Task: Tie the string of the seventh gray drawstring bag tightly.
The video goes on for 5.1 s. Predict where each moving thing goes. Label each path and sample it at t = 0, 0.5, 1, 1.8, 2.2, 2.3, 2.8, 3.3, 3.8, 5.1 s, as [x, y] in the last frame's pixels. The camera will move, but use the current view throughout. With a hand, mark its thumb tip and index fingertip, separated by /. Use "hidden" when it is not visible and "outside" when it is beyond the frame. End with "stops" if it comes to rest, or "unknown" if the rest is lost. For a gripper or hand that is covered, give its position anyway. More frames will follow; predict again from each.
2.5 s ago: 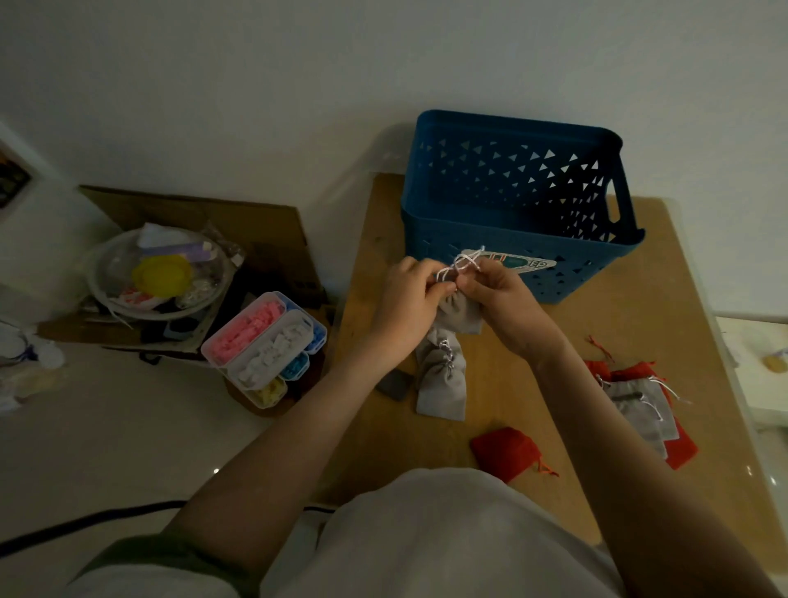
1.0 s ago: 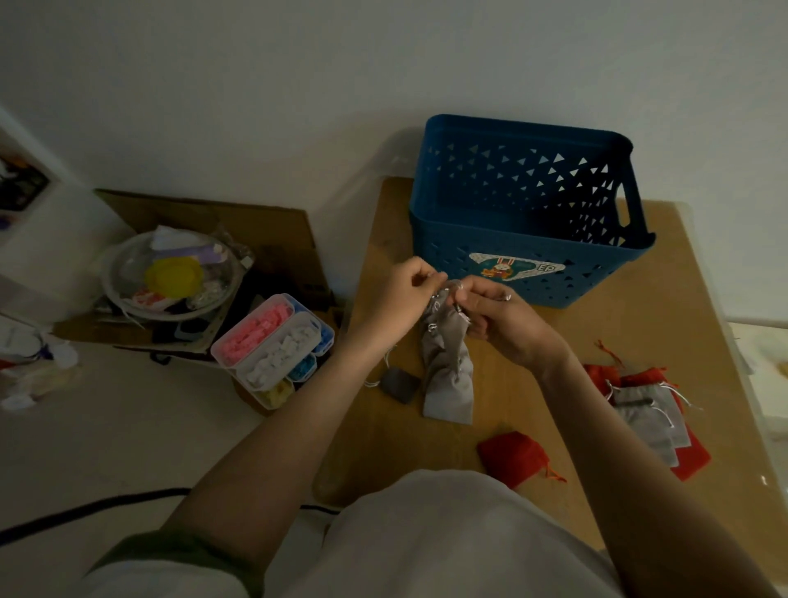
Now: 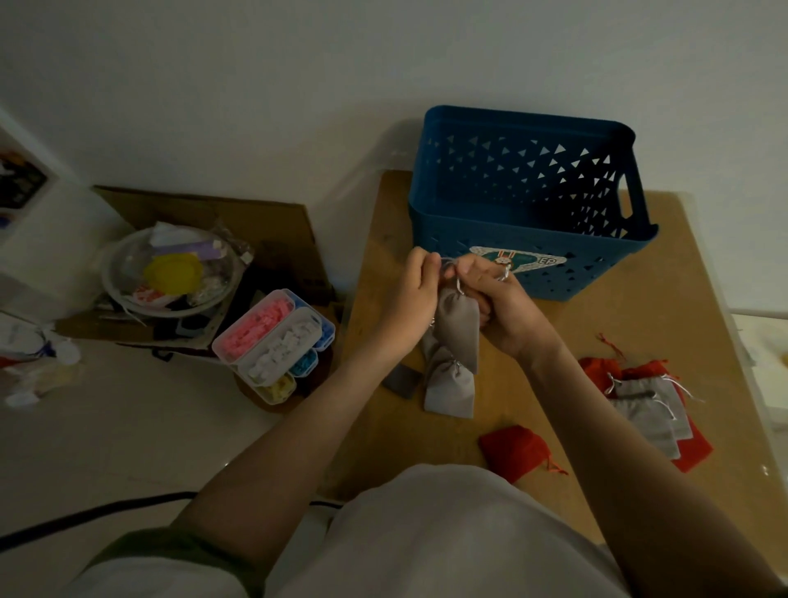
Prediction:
gray drawstring bag: [457, 323] [458, 325] [468, 346] [462, 312] [449, 307] [445, 295] [442, 302] [432, 311] stops
left hand: [433, 252]/[441, 271] [450, 267]/[458, 295] [465, 302]/[459, 326] [456, 278]/[457, 290] [444, 258]/[447, 268] [441, 252]/[451, 259] [435, 247]/[453, 245] [426, 255]/[437, 260] [429, 261]/[442, 266] [429, 263]/[437, 272]
right hand: [457, 265]/[445, 279] [452, 268]/[454, 270] [443, 282]/[448, 289] [452, 269]/[454, 270] [461, 248]/[444, 245] [462, 248]/[445, 238] [460, 277]/[453, 289] [445, 272]/[436, 277] [437, 273]/[442, 250] [440, 271]/[439, 273]

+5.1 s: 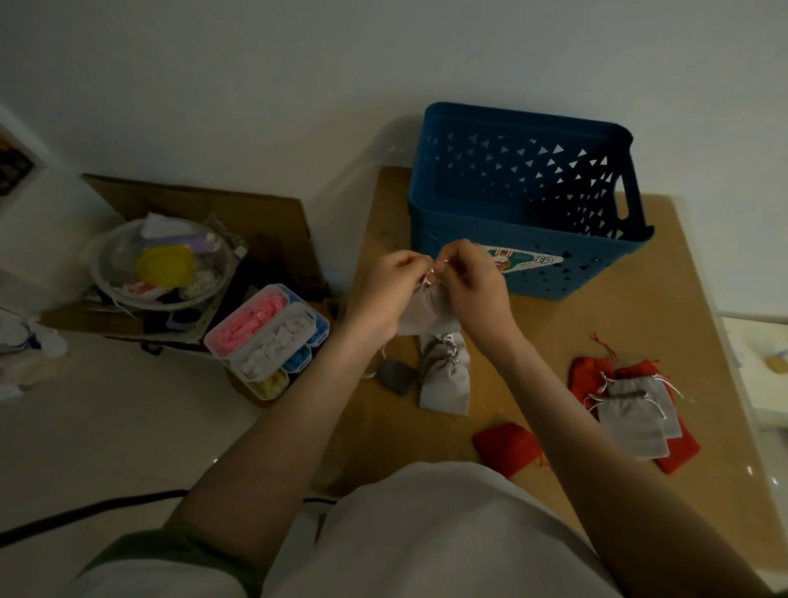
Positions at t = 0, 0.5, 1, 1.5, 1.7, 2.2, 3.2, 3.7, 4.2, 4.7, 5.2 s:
gray drawstring bag: [428, 309] [439, 315] [439, 308] [431, 322] [427, 309] [429, 302] [442, 310] [441, 324] [441, 314] [440, 309] [442, 301]
left hand: [429, 259]/[437, 268] [437, 262]/[448, 267] [441, 255]/[451, 262] [434, 262]/[446, 262] [426, 253]/[439, 254] [425, 256]/[436, 261] [440, 268]/[450, 267] [437, 284]/[438, 280] [423, 277]/[443, 238] [438, 266]/[445, 242] [439, 258]/[414, 249]
right hand: [440, 267]/[439, 269] [448, 255]/[446, 258] [440, 270]/[434, 279] [436, 278]/[428, 282] [434, 269]/[432, 272] [436, 272]/[427, 270] [451, 268]/[459, 253] [439, 283]/[442, 275] [447, 268]/[426, 276] [443, 268]/[434, 275] [450, 264]/[439, 273]

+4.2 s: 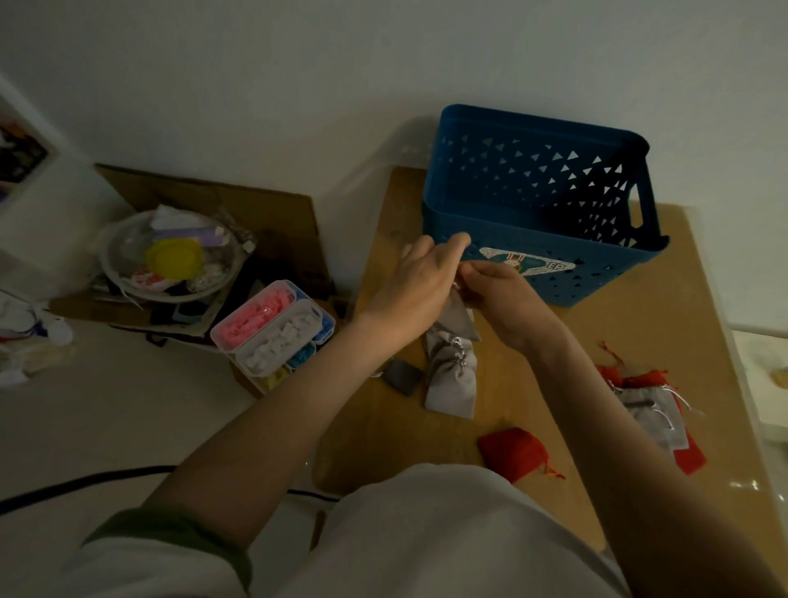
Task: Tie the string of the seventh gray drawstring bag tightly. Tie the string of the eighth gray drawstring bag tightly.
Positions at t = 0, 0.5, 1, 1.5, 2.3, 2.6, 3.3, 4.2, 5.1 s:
gray drawstring bag: [456, 317] [456, 311] [458, 304] [466, 290] [512, 317] [498, 308] [503, 317] stops
gray drawstring bag: [651, 428] [651, 428] [651, 428] [651, 428] [651, 428] [651, 428] [652, 432] [549, 344] [484, 321]
flat gray drawstring bag: [665, 409] [665, 409] [665, 409] [665, 409] [665, 409] [665, 409] [674, 415] hidden [489, 353]
left hand: [438, 279]/[459, 241] [454, 268]/[462, 245] [454, 260]/[429, 250] [436, 265]/[444, 258] [473, 299]/[470, 301] [459, 301]/[460, 301] [564, 354]/[559, 360] [523, 309]/[505, 336] [466, 277]/[476, 287]
right hand: [462, 270]/[440, 278] [458, 271]/[449, 277] [466, 266]/[454, 275] [481, 270]/[479, 278] [515, 307]/[506, 312] [507, 299]/[502, 297] [610, 372]/[616, 353] [555, 326]/[546, 322] [521, 292]/[515, 312]

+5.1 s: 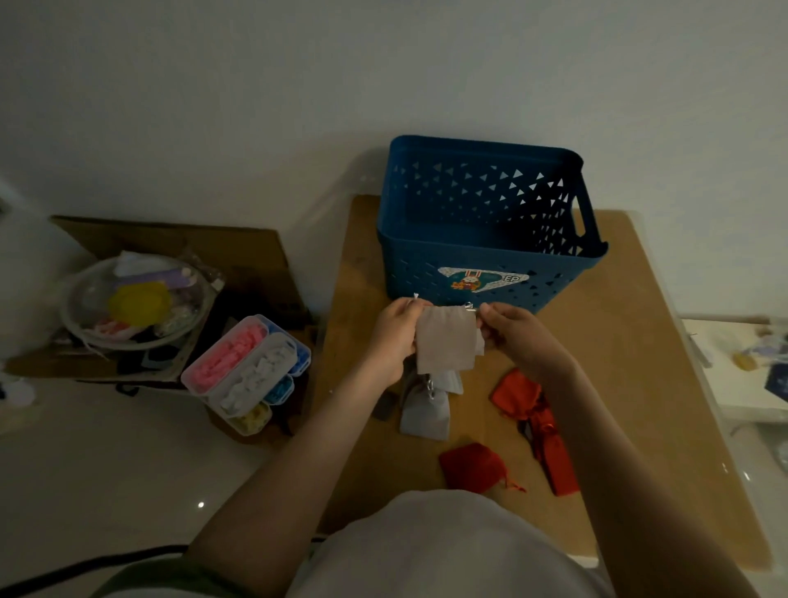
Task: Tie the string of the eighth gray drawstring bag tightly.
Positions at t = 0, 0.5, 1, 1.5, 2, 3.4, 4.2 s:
gray drawstring bag: [446, 339] [449, 323] [430, 333] [446, 335] [436, 324] [445, 342] [430, 341]
left hand: [423, 298]/[434, 307] [382, 275]/[397, 284] [452, 296]/[457, 280] [436, 276]/[447, 308] [412, 274]/[434, 292] [423, 285]/[421, 284] [424, 284]/[420, 287]
right hand: [478, 307]/[474, 327] [503, 299]/[505, 318] [455, 274]/[456, 298] [450, 288]/[438, 286] [455, 286]/[452, 291] [428, 297]/[431, 307] [431, 297]/[418, 292]

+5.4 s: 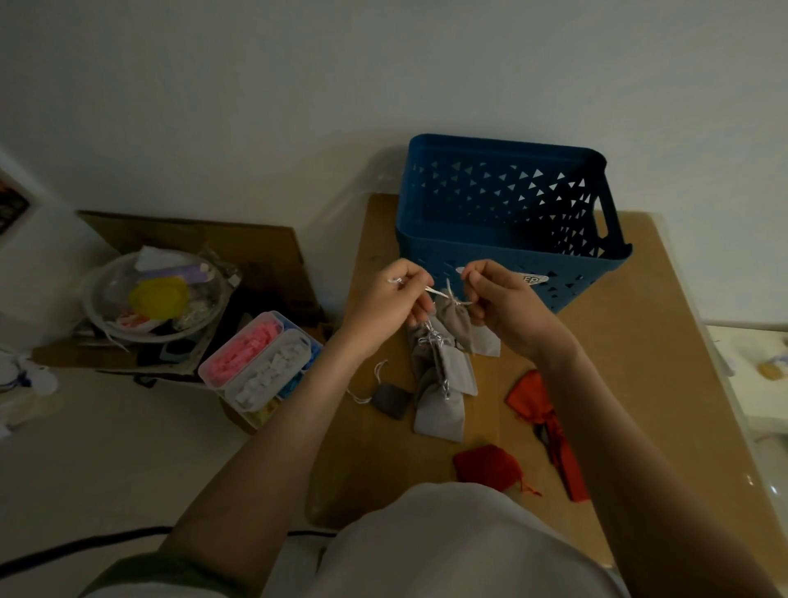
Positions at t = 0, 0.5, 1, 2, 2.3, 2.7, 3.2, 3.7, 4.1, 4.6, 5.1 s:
gray drawstring bag: [453, 322] [463, 322] [432, 336] [437, 324] [450, 323] [429, 329] [428, 328] [435, 347] [474, 341] [456, 343] [448, 314]
left hand: [420, 277]/[429, 282] [419, 290]/[440, 283] [426, 278]/[435, 272] [432, 276]/[437, 298] [432, 267]/[448, 277] [422, 263]/[427, 286] [422, 275]/[424, 291] [457, 292]/[455, 300] [426, 264]/[431, 284] [457, 294]/[460, 302] [430, 277]/[418, 286]
right hand: [470, 275]/[461, 279] [479, 280]/[472, 284] [442, 314]/[443, 312] [437, 299]/[440, 296] [443, 285]/[441, 289] [425, 287]/[428, 291] [462, 277]/[449, 271] [462, 285]/[465, 236] [456, 300]/[449, 284] [455, 291]/[450, 268] [488, 260]/[473, 276]

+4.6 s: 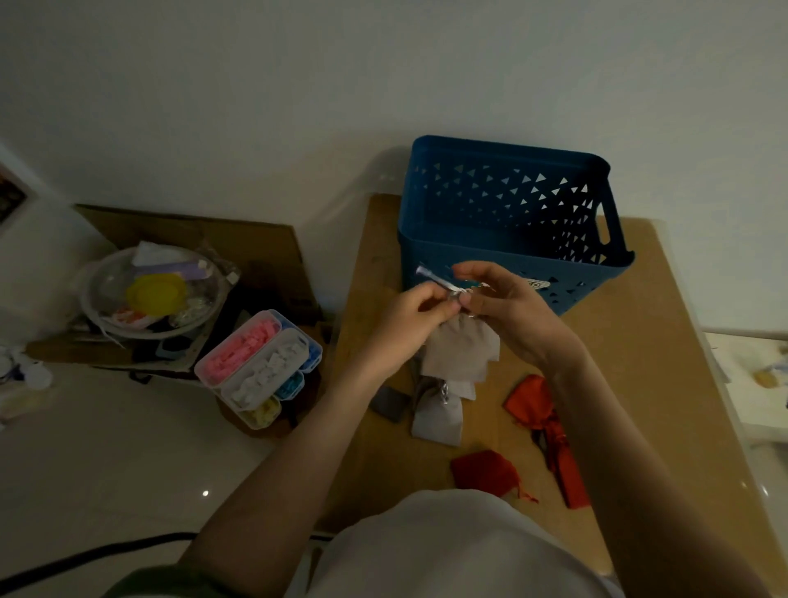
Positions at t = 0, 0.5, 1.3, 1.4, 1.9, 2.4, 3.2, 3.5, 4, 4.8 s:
gray drawstring bag: [457, 349] [450, 320] [459, 331] [460, 331] [465, 326] [462, 324] [444, 337] [443, 337] [446, 337] [442, 332]
left hand: [459, 299]/[462, 307] [432, 282]/[420, 291] [415, 268]/[437, 279] [427, 272]/[440, 287] [449, 328]/[445, 333] [430, 301]/[440, 316] [416, 273]/[425, 288] [444, 286]/[436, 302] [431, 293]/[432, 305] [432, 283]/[425, 298]
right hand: [457, 297]/[452, 273] [491, 266]/[475, 281] [491, 275]/[471, 289] [490, 275]/[471, 288] [504, 272]/[484, 283] [506, 276]/[485, 285] [438, 322]/[441, 310] [439, 312]/[446, 302] stops

